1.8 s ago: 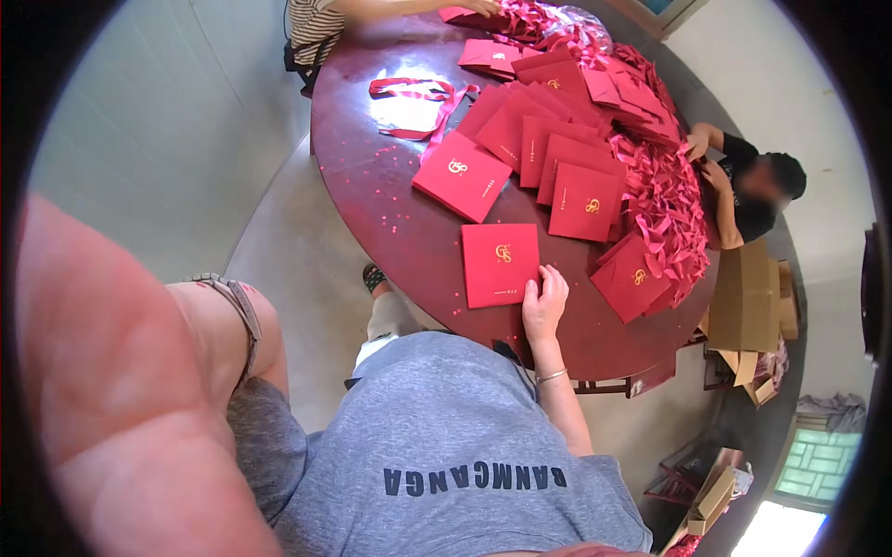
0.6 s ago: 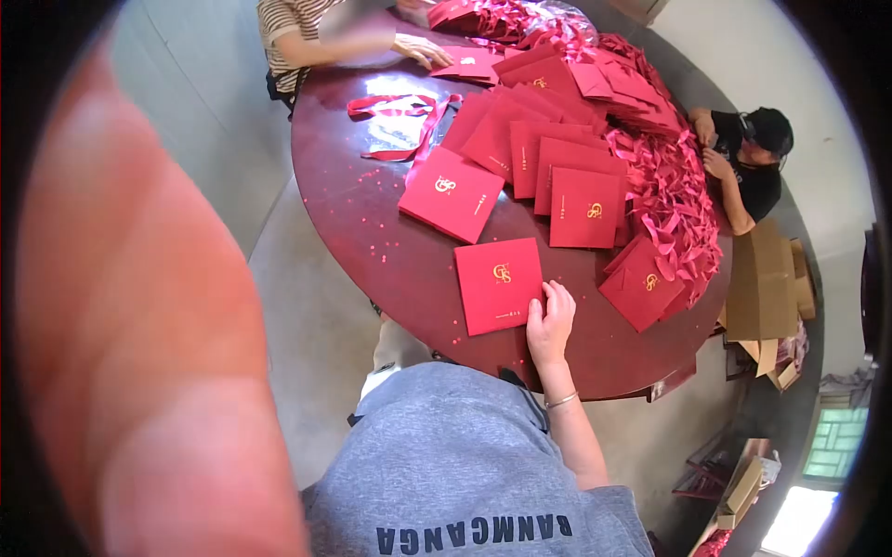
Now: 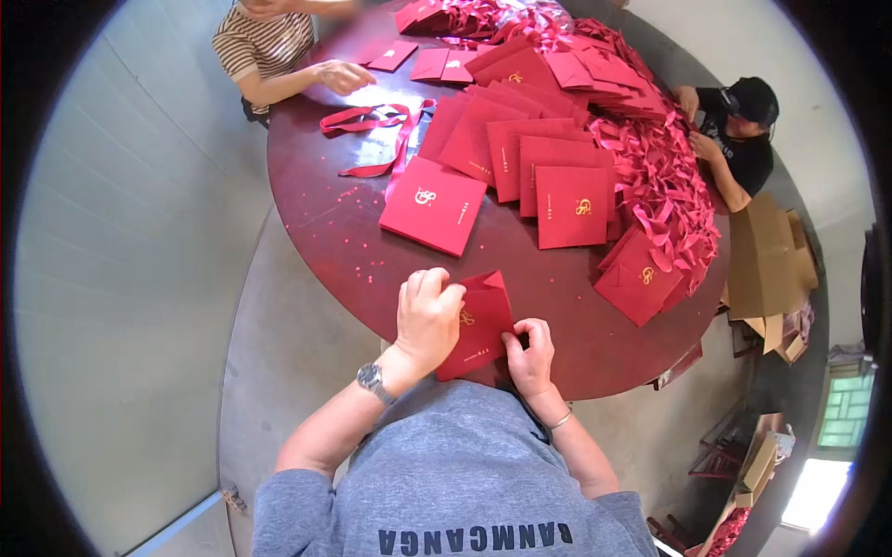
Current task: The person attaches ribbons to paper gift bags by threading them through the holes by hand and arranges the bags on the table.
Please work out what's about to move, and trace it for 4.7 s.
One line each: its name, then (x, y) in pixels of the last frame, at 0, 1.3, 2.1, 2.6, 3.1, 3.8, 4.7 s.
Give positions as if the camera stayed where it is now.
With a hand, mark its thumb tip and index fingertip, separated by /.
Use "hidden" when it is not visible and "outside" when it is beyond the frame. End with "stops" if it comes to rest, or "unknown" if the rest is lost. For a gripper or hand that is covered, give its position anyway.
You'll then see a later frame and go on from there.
red paper gift bag with gold logo: (471, 326) (448, 309) (452, 320) stops
pink satin ribbon: hidden (442, 160) (541, 277) (540, 279) (536, 276) (534, 275) (521, 266)
left hand: (460, 301)/(460, 289) (446, 278)/(449, 272) (452, 281)/(453, 278) (449, 281)/(453, 276) (451, 278)/(455, 277) (450, 278)/(455, 274) (448, 289)/(451, 286)
right hand: (506, 335)/(517, 330) (481, 165)/(482, 159) (475, 287)/(478, 285) (471, 280)/(473, 279) (472, 280)/(475, 279) (468, 275)/(471, 277) (471, 285)/(475, 284)

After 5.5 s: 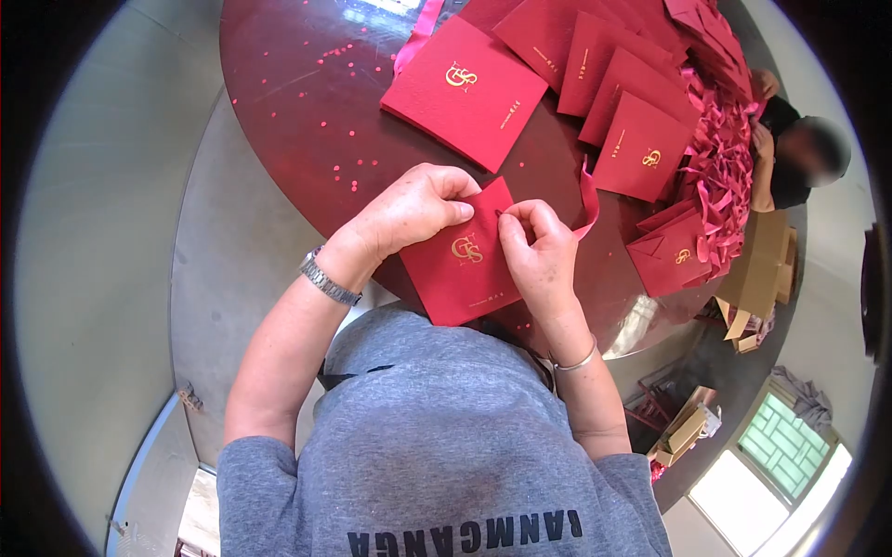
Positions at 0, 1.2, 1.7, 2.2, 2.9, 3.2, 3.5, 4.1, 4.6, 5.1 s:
red paper gift bag with gold logo: (464, 259) (462, 258) (471, 264) (476, 268) (491, 273) (496, 275) (500, 276) (474, 257) (480, 273) (479, 269)
pink satin ribbon: hidden (586, 208) (590, 211) (593, 225) (514, 211) (528, 224) (550, 248) (551, 263) (517, 233) (514, 224)
left hand: (471, 214)/(480, 212) (476, 205)/(476, 197) (482, 213)/(492, 205) (493, 207)/(503, 209) (425, 141)/(428, 139) (456, 227)/(462, 210) (449, 237)/(461, 222) (410, 232)/(405, 218) (428, 246)/(422, 233) (438, 220)/(430, 226)

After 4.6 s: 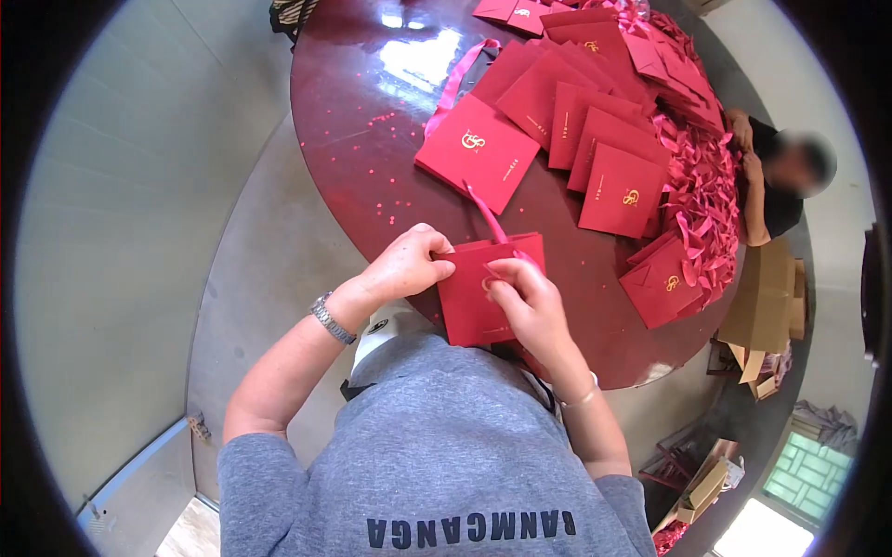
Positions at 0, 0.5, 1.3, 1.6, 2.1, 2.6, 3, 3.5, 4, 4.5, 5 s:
left hand: (447, 267)/(442, 259) (455, 249)/(449, 255) (459, 255)/(455, 253) (456, 250)/(456, 254) (450, 253)/(450, 261) (450, 259)/(453, 255) (451, 267)/(453, 259) (450, 266)/(453, 256) (450, 265)/(451, 254) stops
right hand: (494, 288)/(488, 283) (479, 272)/(482, 271) (482, 275)/(482, 274) (482, 275)/(483, 272) (472, 272)/(473, 267) (469, 269)/(472, 268) (467, 271)/(471, 268) (469, 266)/(472, 264) (469, 261)/(471, 261) (464, 265)/(470, 266) (478, 277)/(481, 273)

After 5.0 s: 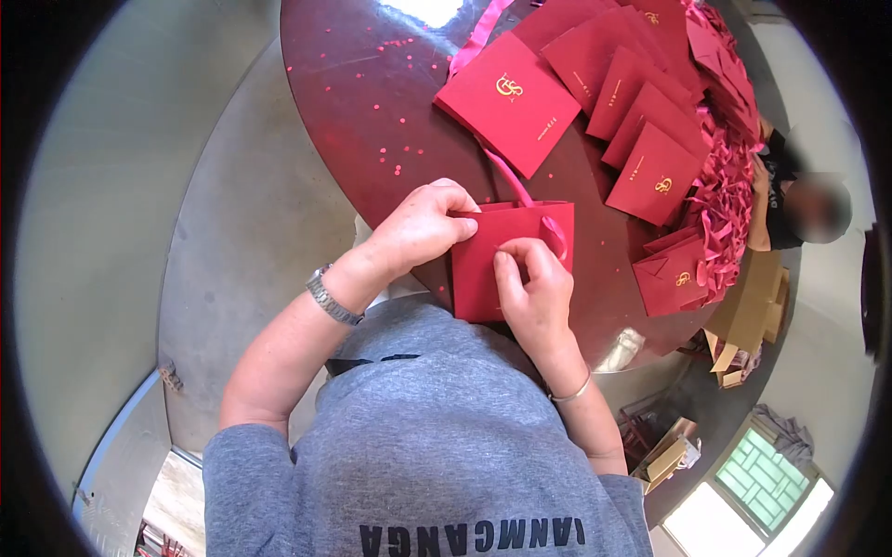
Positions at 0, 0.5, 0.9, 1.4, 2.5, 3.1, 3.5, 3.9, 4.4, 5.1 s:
red paper gift bag with gold logo: (507, 262) (516, 314) (521, 319) (517, 299) (513, 273) (516, 280) (513, 282) (518, 272) (509, 259) (501, 250)
pink satin ribbon: (548, 224) (546, 222) (545, 228) (543, 227) (537, 177) (547, 197) (546, 218) (494, 227) (515, 226) (506, 214)
left hand: (470, 227)/(470, 221) (513, 266)/(522, 263) (510, 302)/(522, 281) (507, 270)/(511, 253) (494, 241)/(514, 221) (508, 210)/(501, 224) (488, 237)/(493, 233) (442, 144)/(444, 142) (428, 142)/(426, 141) (418, 146)/(417, 146)
right hand: (501, 254)/(505, 250) (551, 253)/(553, 247) (549, 265)/(552, 259) (531, 276)/(535, 272) (520, 235)/(532, 210) (516, 252)/(524, 233) (494, 267)/(512, 243) (504, 268)/(520, 234) (537, 254)/(550, 225) (532, 224)/(532, 224)

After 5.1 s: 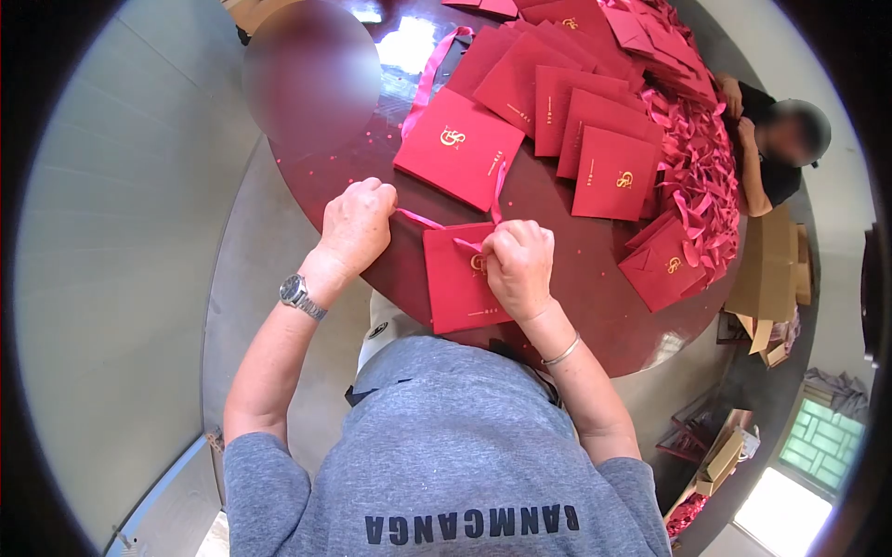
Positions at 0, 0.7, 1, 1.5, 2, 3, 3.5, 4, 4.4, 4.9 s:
red paper gift bag with gold logo: (470, 277) (471, 281) (466, 287) (468, 283) (469, 282) (499, 297) (514, 303) (563, 303) (533, 284) (507, 299)
pink satin ribbon: (470, 246) (473, 254) (465, 257) (466, 258) (466, 243) (521, 258) (540, 271) (579, 276) (608, 204) (608, 204)
left hand: (386, 207)/(385, 207) (382, 206)/(383, 207) (379, 208)/(379, 208) (381, 203)/(383, 204) (413, 211)/(422, 199) (500, 257)/(498, 256) (502, 253)/(503, 251) (447, 252)/(450, 240) (449, 315)/(452, 300) (451, 323)/(463, 299)
right hand: (493, 250)/(490, 250) (507, 267)/(503, 245) (482, 260)/(494, 262) (461, 313)/(459, 299) (459, 313)/(456, 299) (528, 228)/(521, 243) (540, 294)/(533, 278) (490, 329)/(529, 271) (555, 299)/(579, 276) (548, 270)/(550, 243)

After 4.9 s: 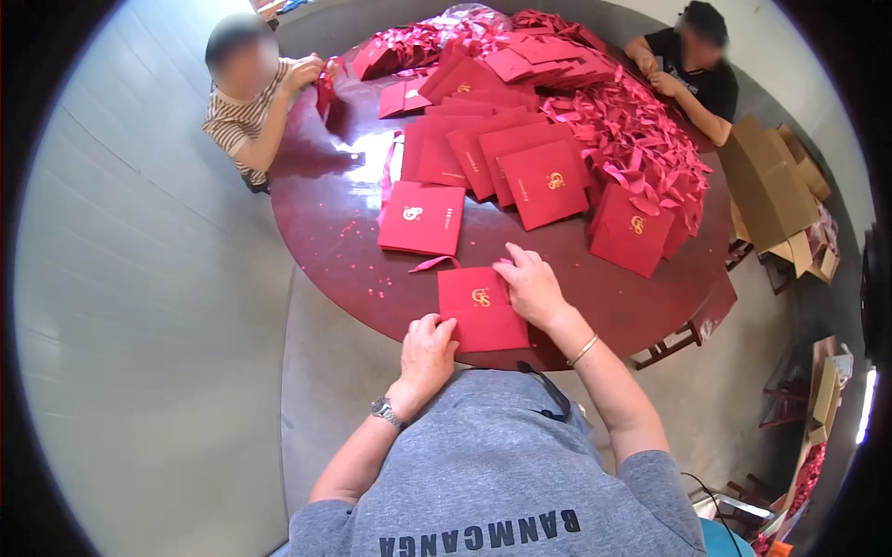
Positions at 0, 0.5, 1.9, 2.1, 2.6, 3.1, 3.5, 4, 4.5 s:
red paper gift bag with gold logo: (482, 308) (466, 313) (444, 250) (444, 250) (455, 277) (457, 306) (443, 308) stops
pink satin ribbon: (387, 170) (384, 186) (411, 258) (432, 309) (467, 325) (575, 339) (542, 338) (534, 331) (533, 331)
left hand: (452, 345)/(452, 322) (370, 252)/(372, 246) (413, 280)/(417, 275) (415, 288)/(417, 280) (442, 284)/(446, 270) (464, 286)/(463, 266) (450, 278)/(459, 278) (444, 274)/(451, 274) (444, 281)/(449, 273)
right hand: (514, 276)/(503, 254) (494, 297)/(504, 273) (414, 289)/(403, 250) (418, 304)/(423, 266) (473, 309)/(476, 306) (506, 298)/(507, 293) (464, 282)/(468, 280) (455, 277)/(458, 275) (452, 268)/(460, 275)

